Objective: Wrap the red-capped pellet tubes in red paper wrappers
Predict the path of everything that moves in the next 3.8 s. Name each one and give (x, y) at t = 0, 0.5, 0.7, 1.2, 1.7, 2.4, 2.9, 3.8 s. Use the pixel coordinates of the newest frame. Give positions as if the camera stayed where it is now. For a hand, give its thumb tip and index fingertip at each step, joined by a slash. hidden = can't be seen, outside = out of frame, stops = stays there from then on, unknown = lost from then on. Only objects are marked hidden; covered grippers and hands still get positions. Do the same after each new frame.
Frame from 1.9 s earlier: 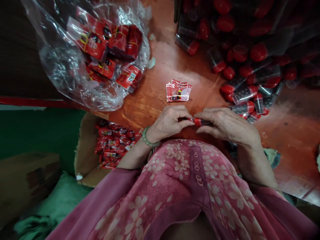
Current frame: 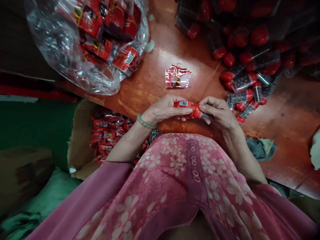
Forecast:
red paper wrapper: (186, 108) (188, 106) (187, 106) (187, 109) (188, 109) (186, 94) (181, 77) (178, 63)
red-capped pellet tube: (202, 114) (202, 111) (200, 110) (201, 109) (201, 112) (203, 101) (198, 89) (196, 82)
left hand: (196, 112)/(192, 113) (199, 107)/(193, 110) (199, 107)/(194, 110) (199, 108)/(196, 108) (198, 112)/(200, 111) (189, 92)/(193, 92) (187, 77)/(196, 91) (200, 67)/(195, 77)
right hand: (198, 106)/(201, 109) (199, 103)/(202, 106) (196, 104)/(199, 108) (192, 116)/(193, 104) (193, 122)/(191, 101) (189, 105)/(195, 100) (183, 91)/(195, 87) (186, 88)/(190, 80)

